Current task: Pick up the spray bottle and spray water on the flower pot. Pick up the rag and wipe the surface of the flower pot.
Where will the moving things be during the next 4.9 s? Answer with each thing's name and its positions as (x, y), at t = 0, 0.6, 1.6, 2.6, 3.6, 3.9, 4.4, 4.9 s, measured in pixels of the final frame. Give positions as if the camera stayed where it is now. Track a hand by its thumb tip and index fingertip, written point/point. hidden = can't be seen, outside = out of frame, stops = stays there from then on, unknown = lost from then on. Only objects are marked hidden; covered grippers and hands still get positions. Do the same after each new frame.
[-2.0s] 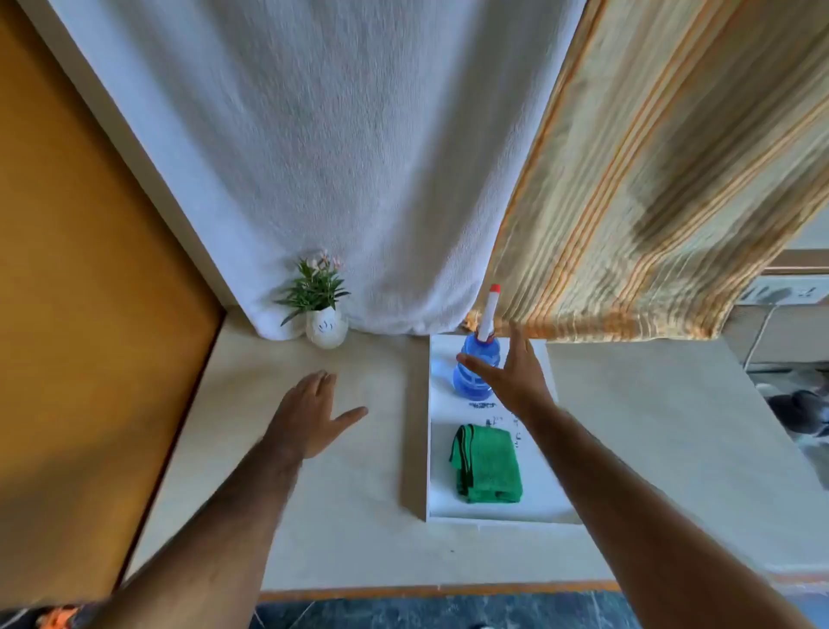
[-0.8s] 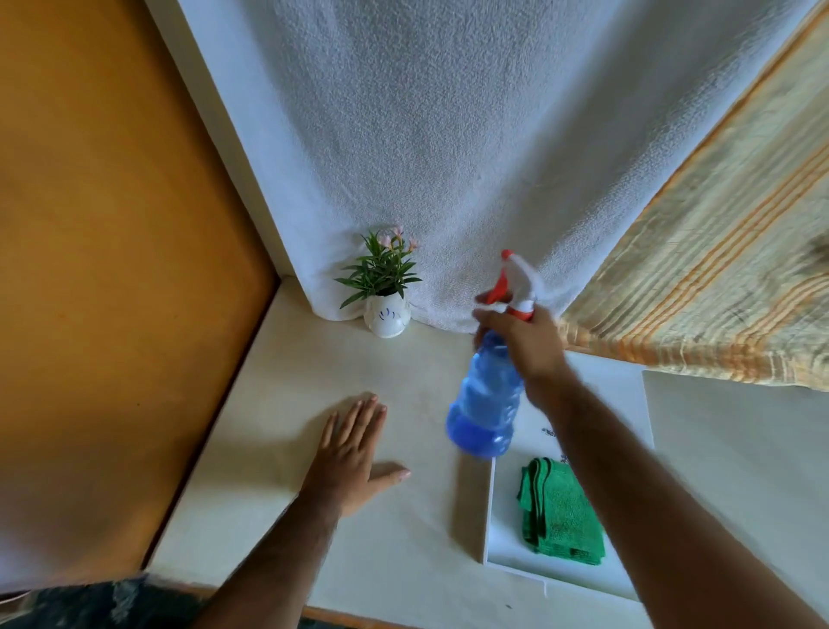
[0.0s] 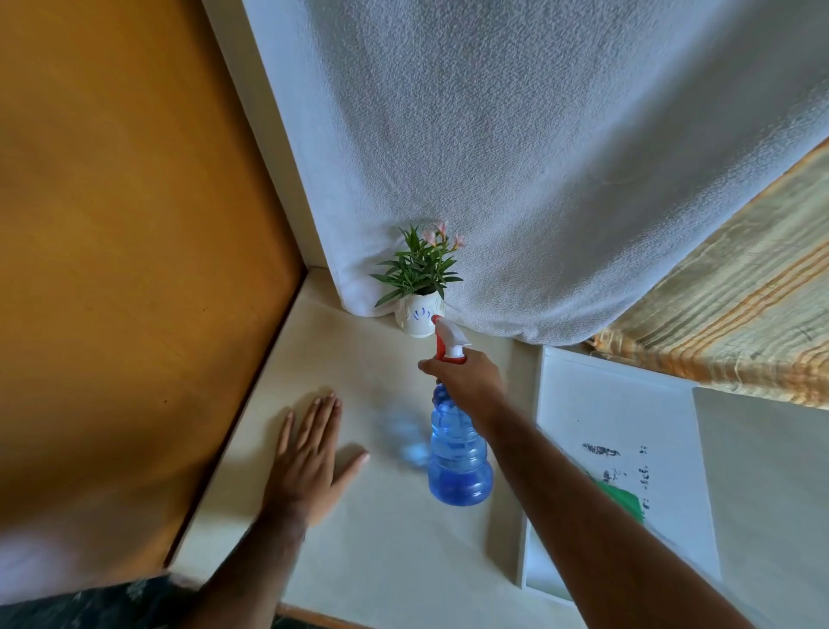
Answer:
blue spray bottle: (456, 425) (452, 424) (636, 416) (634, 427) stops
folded green rag: (623, 502) (623, 502) (623, 502) (602, 535) (440, 391) (425, 365) (421, 339) (424, 344)
right hand: (421, 366)/(434, 372) (415, 361)/(432, 363) (658, 370)/(662, 361) (598, 517)/(625, 542) (446, 401)/(452, 382) (433, 355)/(434, 341) (425, 326)/(431, 321) (430, 325)/(437, 328)

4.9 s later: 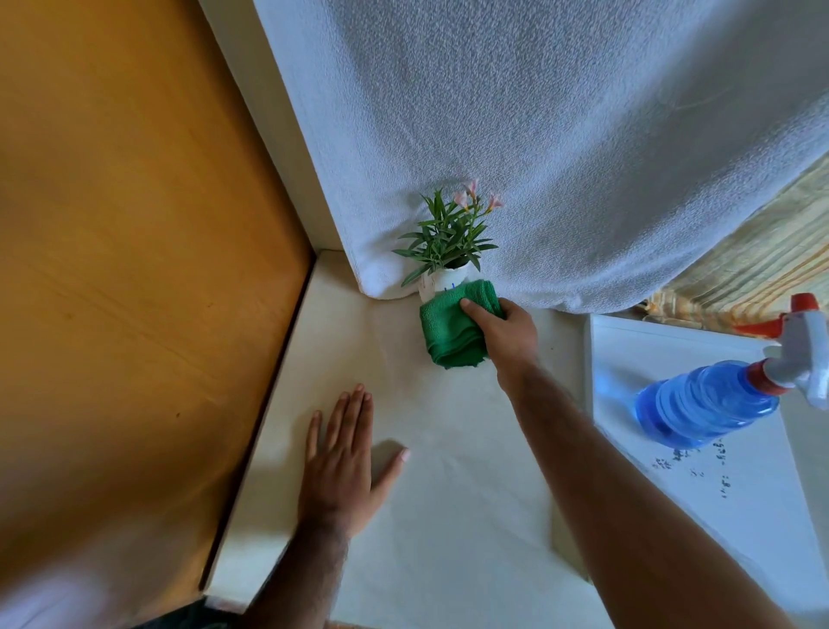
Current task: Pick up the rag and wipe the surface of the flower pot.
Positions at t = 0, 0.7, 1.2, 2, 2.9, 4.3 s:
folded green rag: (460, 323) (459, 330) (457, 318) (450, 310) (434, 312) (453, 316)
right hand: (463, 302)/(470, 304) (465, 307)/(474, 318) (465, 294)/(472, 302) (456, 283)/(463, 293) (441, 282)/(455, 302) (461, 293)/(465, 298)

